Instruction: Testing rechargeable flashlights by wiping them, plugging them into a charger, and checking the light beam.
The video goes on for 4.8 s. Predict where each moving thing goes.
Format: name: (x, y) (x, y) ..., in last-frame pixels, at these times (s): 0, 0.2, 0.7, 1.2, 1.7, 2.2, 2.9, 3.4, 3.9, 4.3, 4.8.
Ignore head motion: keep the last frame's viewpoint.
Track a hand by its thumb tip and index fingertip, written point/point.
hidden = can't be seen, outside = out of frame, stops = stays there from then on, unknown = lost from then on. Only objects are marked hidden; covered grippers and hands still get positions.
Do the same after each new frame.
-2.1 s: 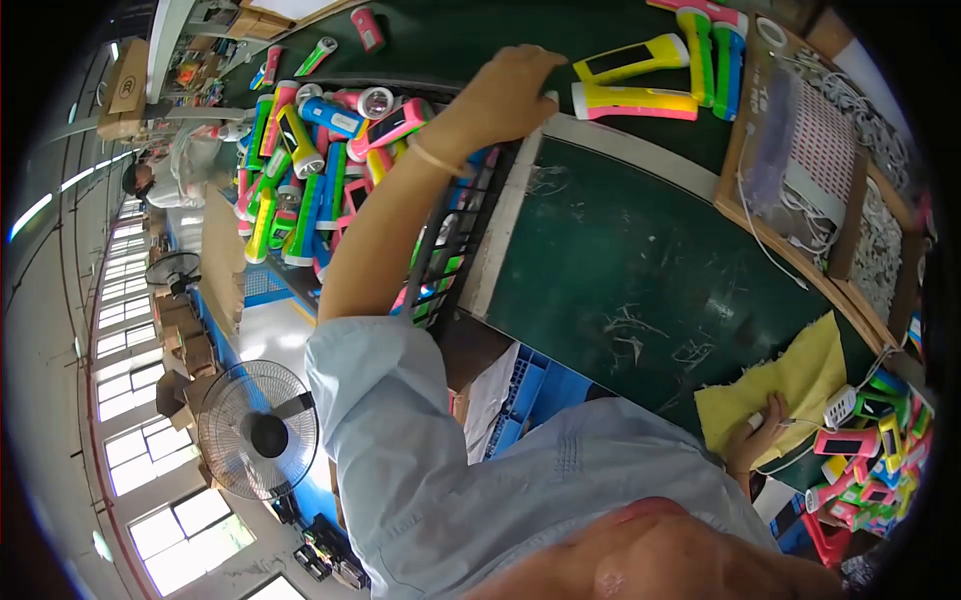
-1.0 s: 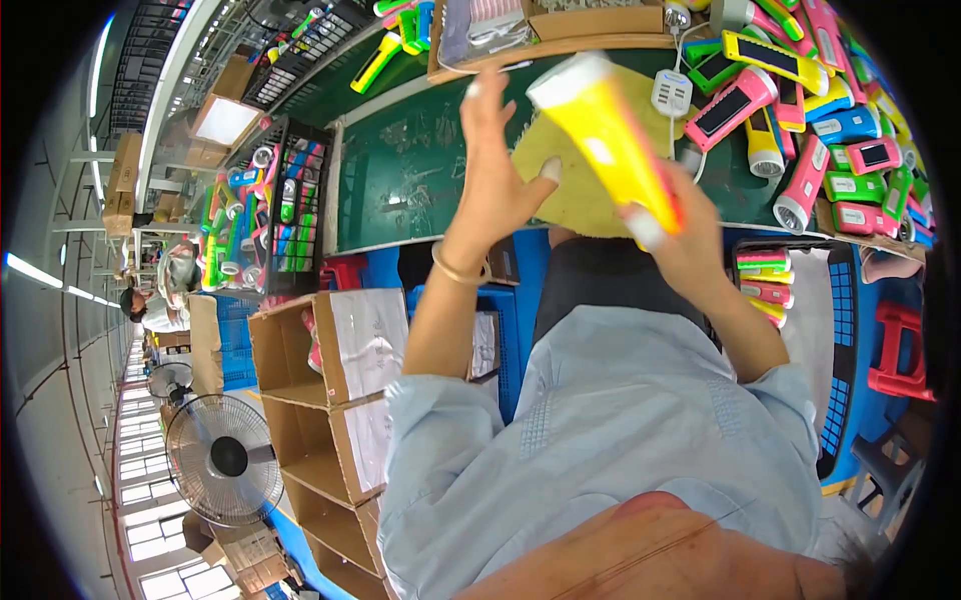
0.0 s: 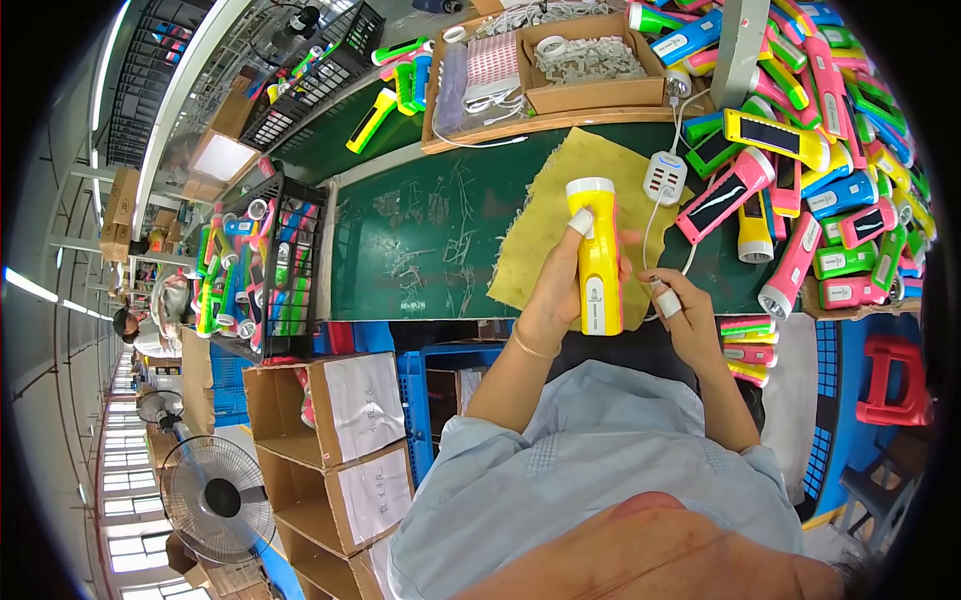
yellow and pink flashlight: (596, 255) (604, 263) (563, 229) (568, 225) (574, 238) (550, 244) (553, 248) (571, 249) (582, 247) (567, 227) (557, 230)
white charging cable: (647, 240) (645, 246) (623, 235) (621, 218) (618, 219) (629, 244) (626, 230) (625, 211) (635, 204) (635, 206) (626, 195)
left hand: (586, 211)/(617, 213) (603, 239)/(607, 221) (563, 201)/(565, 189) (549, 205)/(583, 192) (550, 205)/(581, 199) (495, 213)/(550, 197) (575, 232)/(561, 215) (607, 262)/(575, 209) (614, 261)/(575, 213) (556, 225)/(564, 182) (485, 189)/(559, 183)
right hand: (659, 289)/(644, 276) (663, 294)/(648, 280) (639, 265)/(636, 259) (616, 293)/(606, 276) (618, 296)/(609, 280) (592, 356)/(578, 338) (623, 268)/(618, 282) (612, 249)/(609, 254) (605, 243)/(616, 249) (625, 258)/(613, 231) (578, 254)/(571, 242)

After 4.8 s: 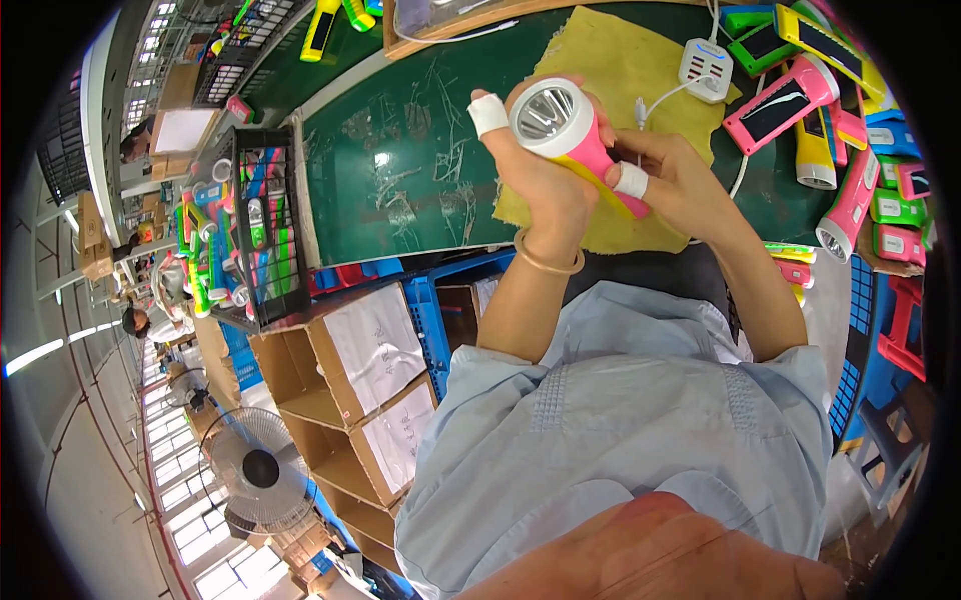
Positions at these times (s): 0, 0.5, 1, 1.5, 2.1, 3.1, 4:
green and yellow flashlight: (357, 12) (357, 12) (357, 12) (340, 17) (783, 241) (592, 104) (591, 147)
white charging cable: (664, 96) (800, 98) hidden hidden hidden (682, 157) (654, 107)
white USB charging hub: (706, 70) (706, 70) (778, 59) (704, 72) stops
left hand: (467, 99)/(572, 81) (548, 40)/(591, 43) (543, 58)/(558, 48) (378, 26)/(344, 37) (627, 212)/(648, 198) (590, 75)/(585, 59) (584, 91)/(597, 89)

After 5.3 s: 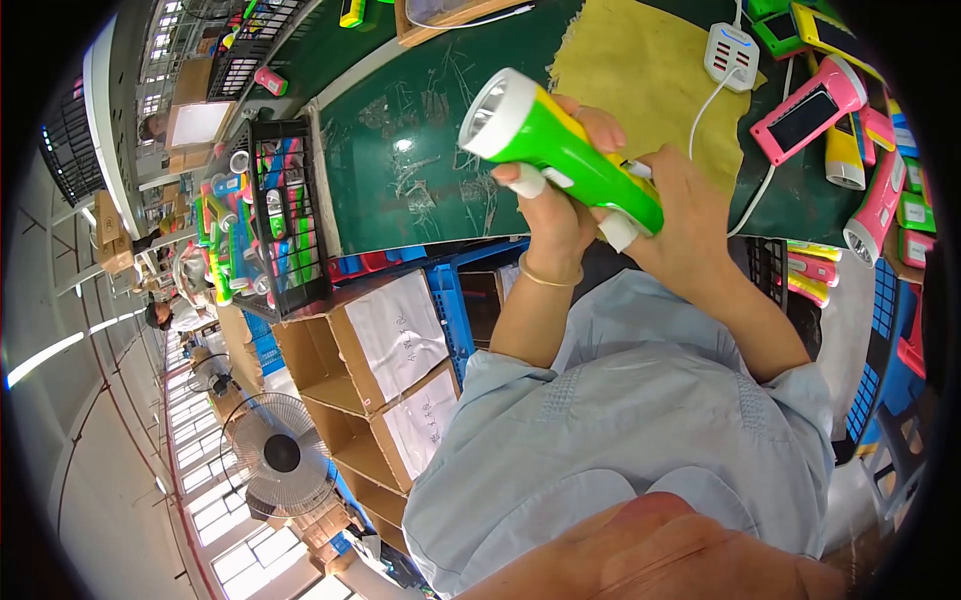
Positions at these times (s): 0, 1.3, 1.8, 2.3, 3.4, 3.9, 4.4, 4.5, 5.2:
green and yellow flashlight: (568, 154) (610, 146) (586, 136) (595, 129) hidden hidden hidden hidden hidden
green and yellow flashlight: (353, 12) (353, 12) (353, 12) (353, 12) outside outside (638, 51) (644, 139) (608, 155)
white charging cable: (695, 123) (702, 99) (683, 102) (680, 100) hidden hidden (758, 98) (694, 28) (675, 129)
white USB charging hub: (731, 57) (731, 57) (731, 57) (731, 57) hidden (828, 75) (802, 67) (774, 52) (748, 54)
left hand: (478, 171)/(570, 102) (649, 156)/(605, 106) (551, 85)/(584, 77) (486, 75)/(595, 62) (400, 11)/(361, 15) (379, 9)/(358, 13) (648, 174)/(637, 120) (629, 180)/(620, 128) (587, 119)/(592, 101)
right hand: (606, 221)/(630, 178) (658, 148)/(666, 150) (707, 146)/(668, 104) (617, 163)/(603, 150) unknown

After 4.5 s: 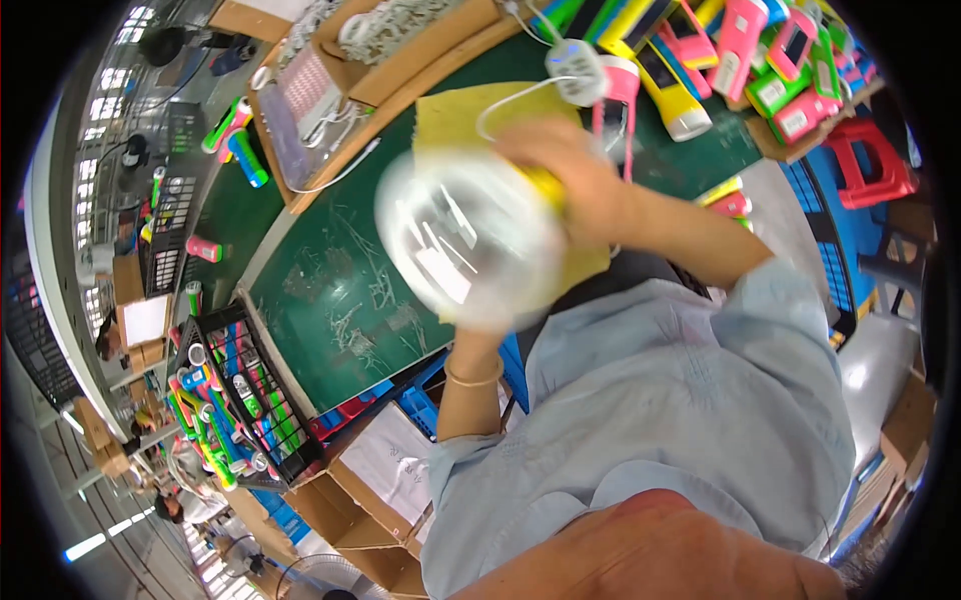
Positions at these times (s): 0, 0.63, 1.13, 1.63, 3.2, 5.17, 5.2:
green and yellow flashlight: (495, 225) (480, 241) (432, 242) (429, 246) hidden (489, 141) (470, 141)
white charging cable: (503, 102) (538, 189) stops
left hand: (511, 253)/(492, 210) (462, 218)/(463, 198) (435, 218)/(430, 200) (431, 220)/(430, 197) (655, 160)/(630, 159) (497, 121)/(523, 130) (478, 114)/(502, 123)
right hand: (499, 217)/(491, 148) (677, 197)/(659, 168) (683, 329)/(684, 329) (691, 347)/(689, 355) (554, 289)/(544, 292) (847, 70)/(827, 63) unknown

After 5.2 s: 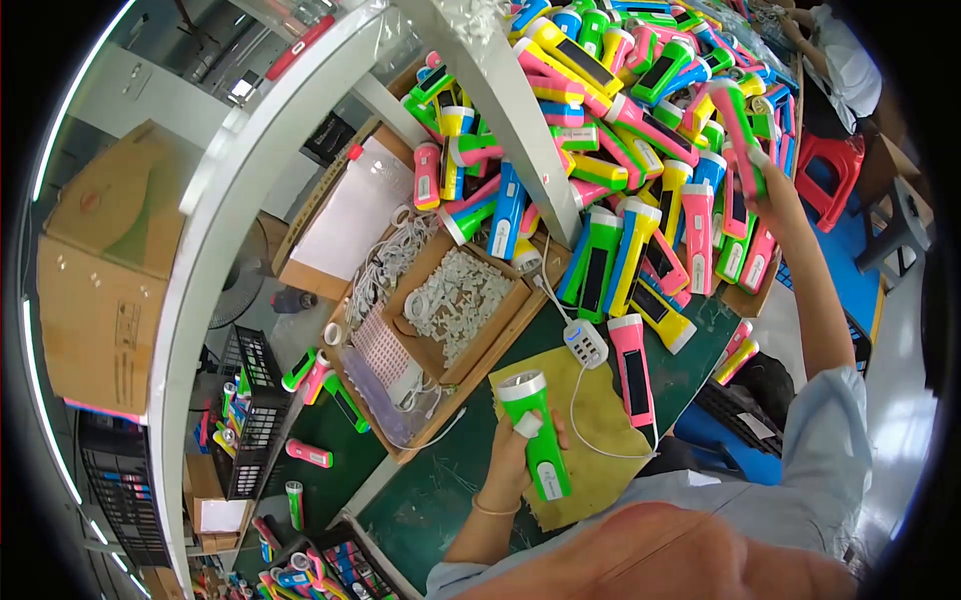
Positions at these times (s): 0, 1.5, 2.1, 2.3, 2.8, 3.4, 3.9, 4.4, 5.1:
green and yellow flashlight: (536, 436) (448, 483) (448, 483) (448, 483) (442, 472) (614, 523) (589, 529) (569, 486) (580, 484)
white charging cable: (581, 439) (593, 440) (577, 429) (567, 427) (569, 448) (569, 448) (572, 452) (571, 444) (575, 412)
left hand: (535, 412)/(549, 406) (589, 547)/(591, 544) (582, 522)/(588, 521) (612, 547)/(604, 529) (465, 476)/(449, 470) (592, 515)/(592, 488) (565, 515)/(570, 482) (533, 462)/(560, 444) (608, 483)/(573, 472)
right hand: (749, 151)/(737, 153) (663, 438)/(653, 439) (646, 432)/(641, 434) (617, 449)/(611, 440) (646, 464)/(639, 459) (621, 530)/(612, 505) (642, 457)/(630, 456) (652, 455)/(641, 457) (561, 464)/(559, 449)

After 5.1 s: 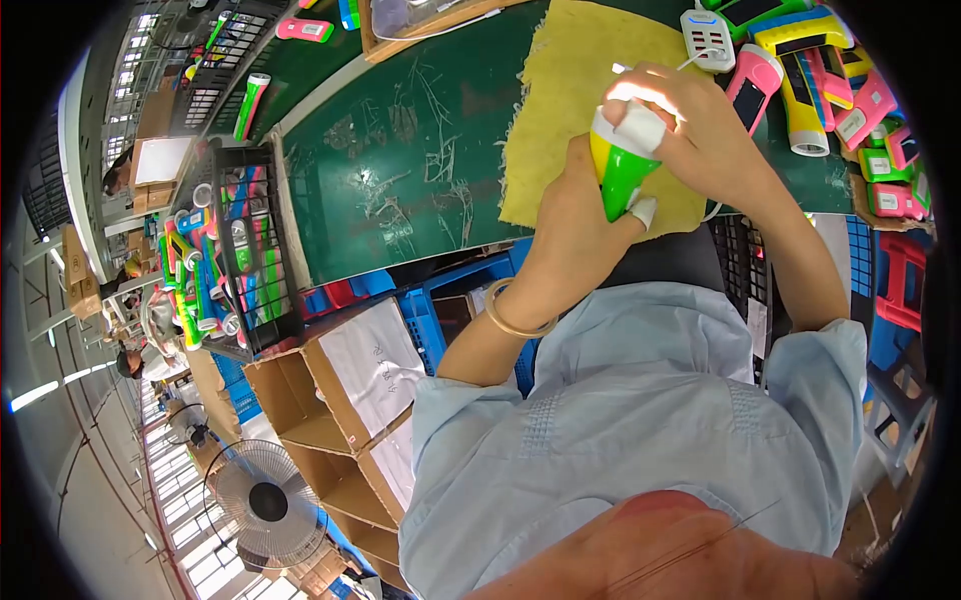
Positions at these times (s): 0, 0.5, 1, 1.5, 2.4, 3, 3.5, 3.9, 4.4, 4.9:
green and yellow flashlight: (623, 165) (630, 244) (588, 178) (602, 146) (636, 224) (603, 165) (549, 103) (590, 140) (578, 125) (569, 132)
white charging cable: (683, 64) (657, 83) (686, 73) (683, 107) (657, 72) (680, 114) (673, 100) (669, 90) (691, 77) (676, 100)
left hand: (647, 209)/(610, 157) (658, 241)/(632, 183) (611, 148)/(602, 121) (587, 91)/(613, 95) (669, 233)/(652, 188) (591, 100)/(627, 109) (581, 55)/(479, 28) (548, 85)/(587, 81) (525, 70)/(583, 67) (485, 81)/(564, 60)
right hand: (622, 107)/(621, 102) (625, 160)/(635, 161) (668, 120)/(650, 89) (670, 193)/(656, 154) (635, 152)/(629, 145) (653, 211)/(637, 191) (689, 157)/(672, 146) (647, 160)/(644, 141) (648, 170)/(646, 155) (640, 240)/(629, 205)

